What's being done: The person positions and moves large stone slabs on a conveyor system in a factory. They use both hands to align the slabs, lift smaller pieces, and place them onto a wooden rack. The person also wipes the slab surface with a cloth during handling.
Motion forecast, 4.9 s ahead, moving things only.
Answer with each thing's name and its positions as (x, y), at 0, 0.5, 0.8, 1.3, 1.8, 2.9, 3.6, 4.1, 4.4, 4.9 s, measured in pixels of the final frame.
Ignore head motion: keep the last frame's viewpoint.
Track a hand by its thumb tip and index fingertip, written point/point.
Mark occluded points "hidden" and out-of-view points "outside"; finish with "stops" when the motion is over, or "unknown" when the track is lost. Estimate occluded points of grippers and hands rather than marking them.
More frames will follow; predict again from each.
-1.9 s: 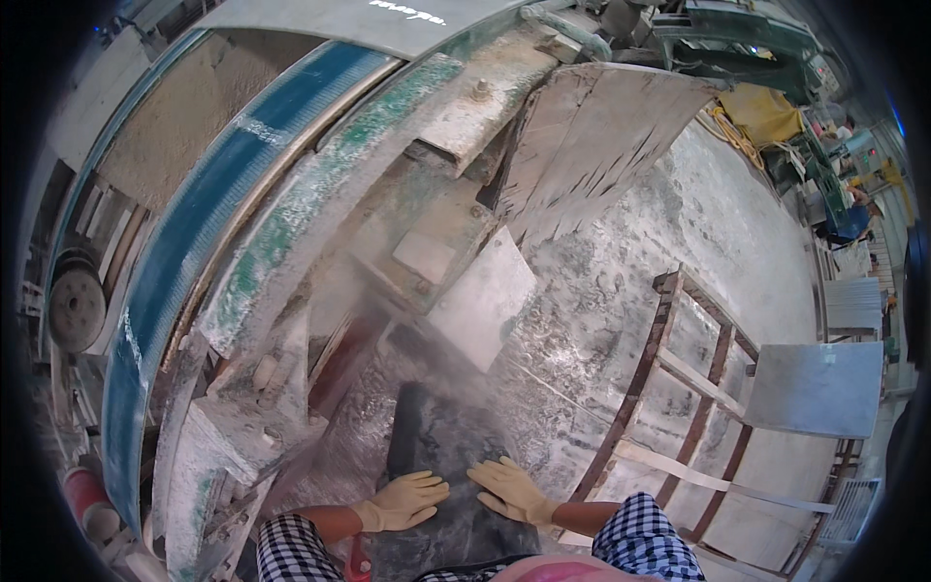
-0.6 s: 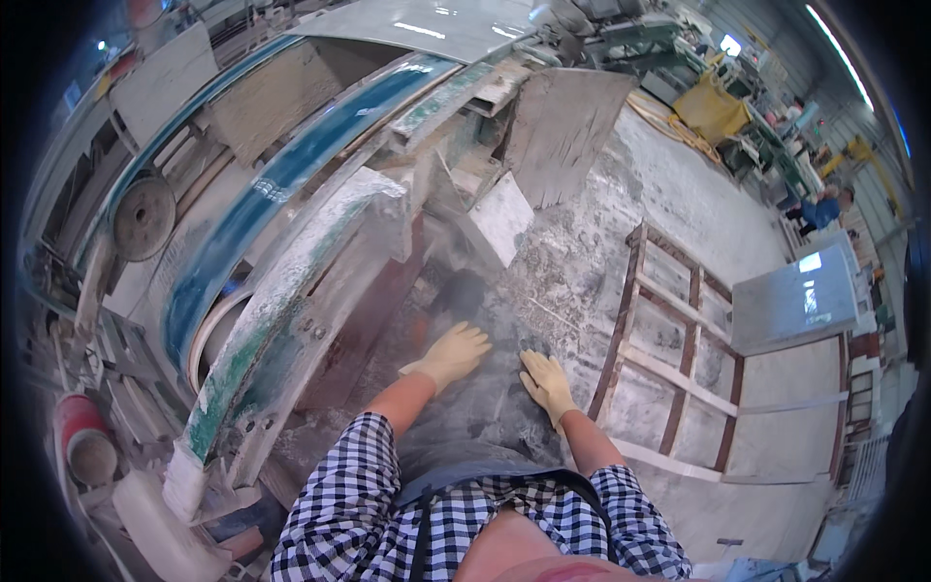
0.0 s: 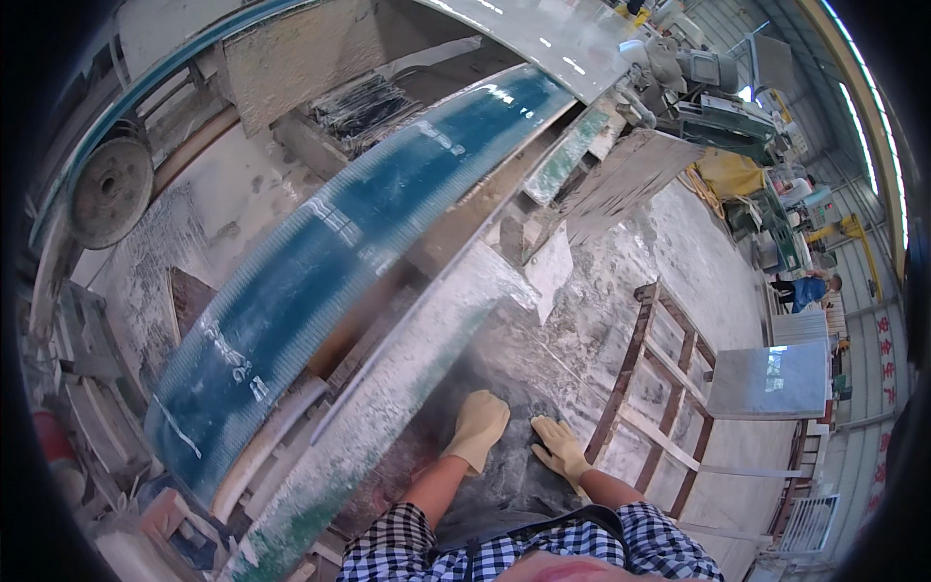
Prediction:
left hand: (502, 410)/(495, 414) (506, 407)/(499, 410) (522, 420)/(528, 399) (498, 418)/(505, 396) stops
right hand: (534, 446)/(535, 420) (541, 444)/(544, 419) (558, 456)/(568, 433) (540, 449)/(551, 422) (548, 443)/(563, 420) stops

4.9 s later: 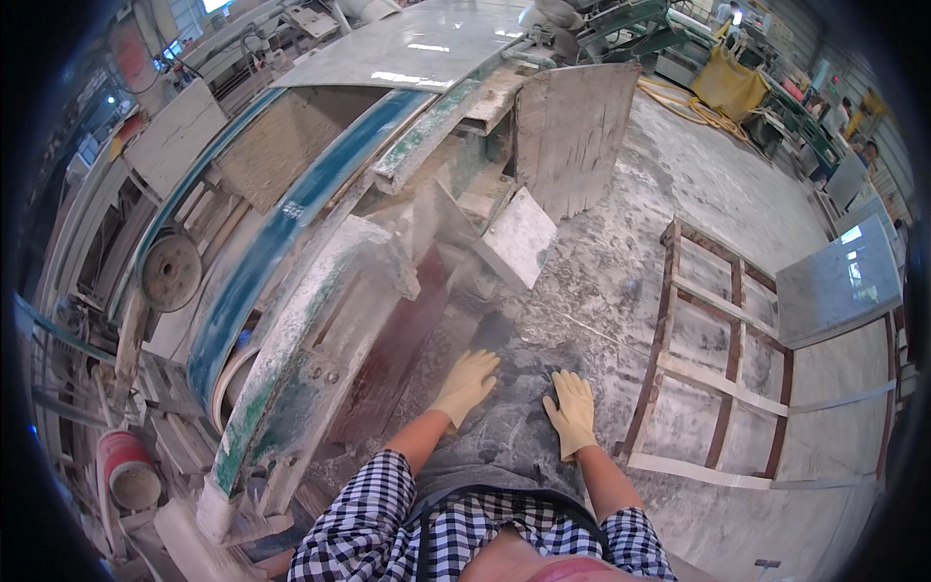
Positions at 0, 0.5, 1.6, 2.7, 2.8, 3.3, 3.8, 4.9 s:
left hand: (493, 378)/(496, 358) (493, 379)/(496, 358) (492, 379)/(496, 359) (493, 378)/(496, 358) (492, 378)/(495, 358) (484, 376)/(489, 357) (472, 374)/(478, 354) (494, 377)/(493, 359)

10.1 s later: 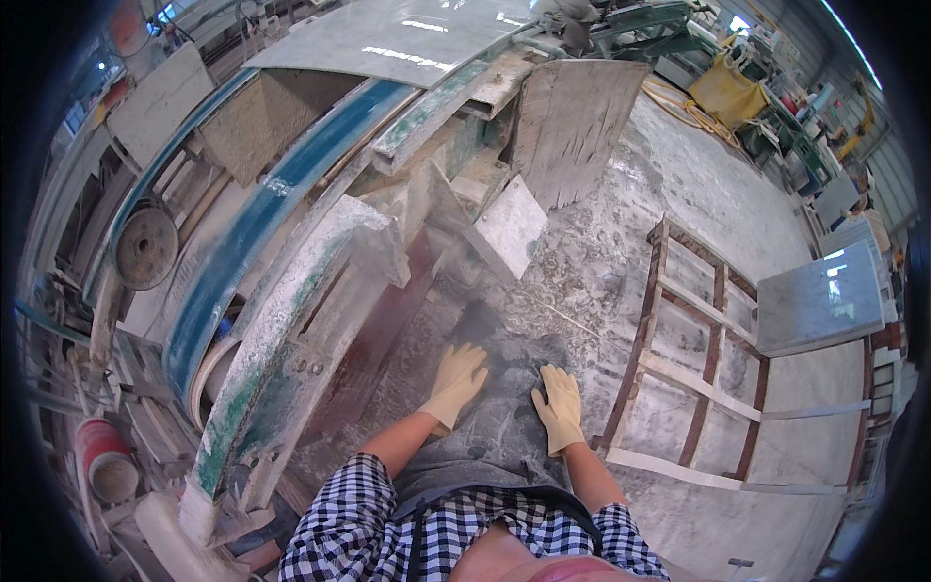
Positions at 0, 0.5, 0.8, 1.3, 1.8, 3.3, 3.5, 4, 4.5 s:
left hand: (484, 371)/(483, 354) (484, 370)/(487, 359) (481, 368)/(483, 357) (487, 369)/(488, 356) (473, 362)/(477, 347) (494, 394)/(503, 373) (484, 385)/(492, 366) (480, 385)/(488, 369) (485, 387)/(491, 374)
right hand: (536, 392)/(546, 368) (538, 393)/(546, 368) (535, 389)/(541, 365) (539, 389)/(545, 365) (530, 383)/(534, 360) (524, 400)/(529, 375) (525, 399)/(529, 376) (553, 393)/(559, 373) (553, 379)/(556, 356)

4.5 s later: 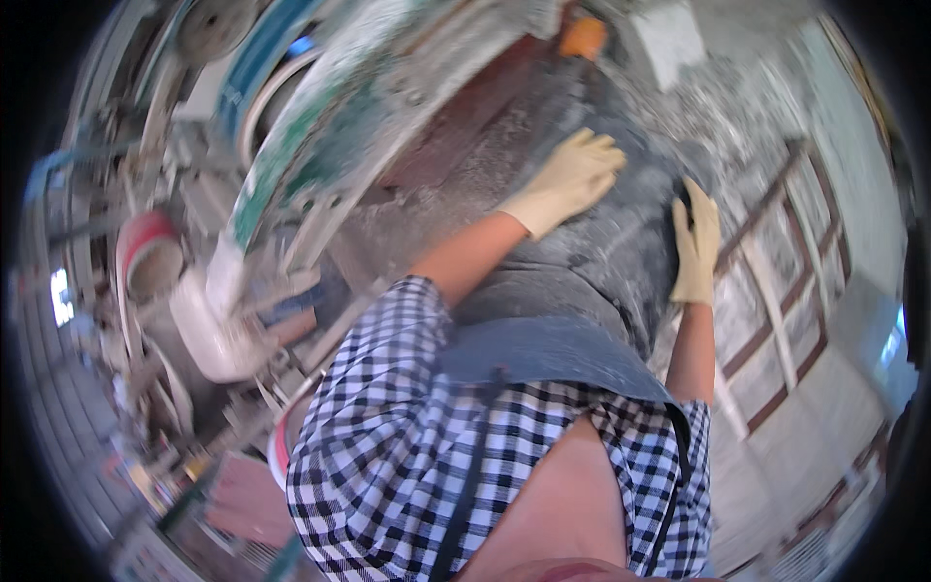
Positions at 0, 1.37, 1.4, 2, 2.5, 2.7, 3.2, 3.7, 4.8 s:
left hand: (608, 177)/(617, 166) (616, 179)/(626, 166) (616, 179)/(626, 166) (609, 180)/(620, 166) (593, 173)/(613, 164) (587, 163)/(603, 153) (580, 156)/(597, 146) (587, 174)/(607, 161) (594, 179)/(611, 166)
right hand: (680, 203)/(691, 182) (687, 182)/(696, 174) (687, 182)/(695, 174) (680, 183)/(688, 174) (667, 199)/(672, 195) (664, 180)/(669, 188) (650, 188)/(658, 173) (676, 180)/(681, 175) (677, 181)/(686, 175)

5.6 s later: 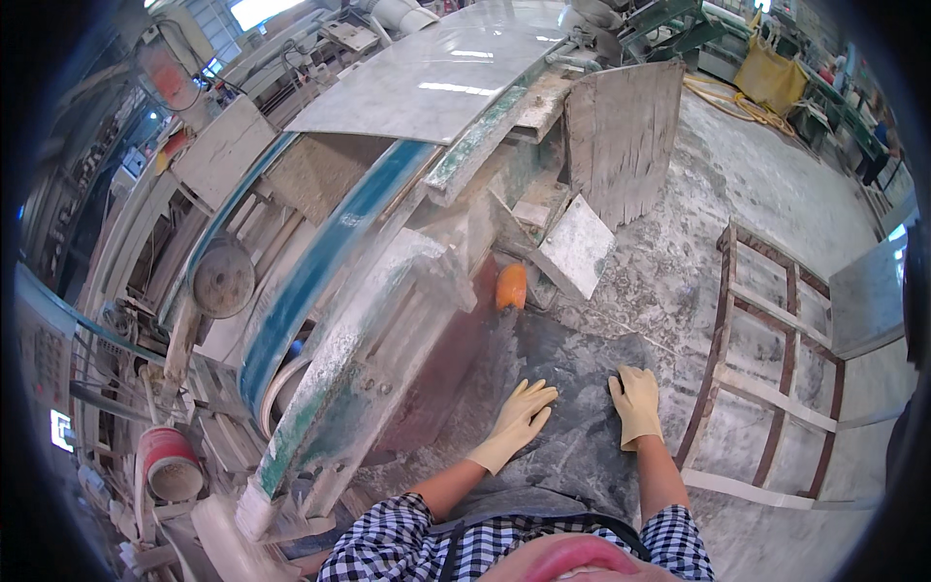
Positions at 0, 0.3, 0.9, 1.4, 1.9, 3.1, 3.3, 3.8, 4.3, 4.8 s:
left hand: (548, 408)/(554, 394) (537, 352)/(547, 336) (402, 202)/(385, 189) (384, 189)/(370, 176) (385, 199)/(372, 188) (381, 199)/(363, 184) stops
right hand: (614, 378)/(621, 377) (613, 375)/(621, 378) (611, 380)/(618, 378) (618, 373)/(621, 364) (617, 360)/(622, 371) (619, 390)/(622, 362) (621, 357)/(626, 367) stops

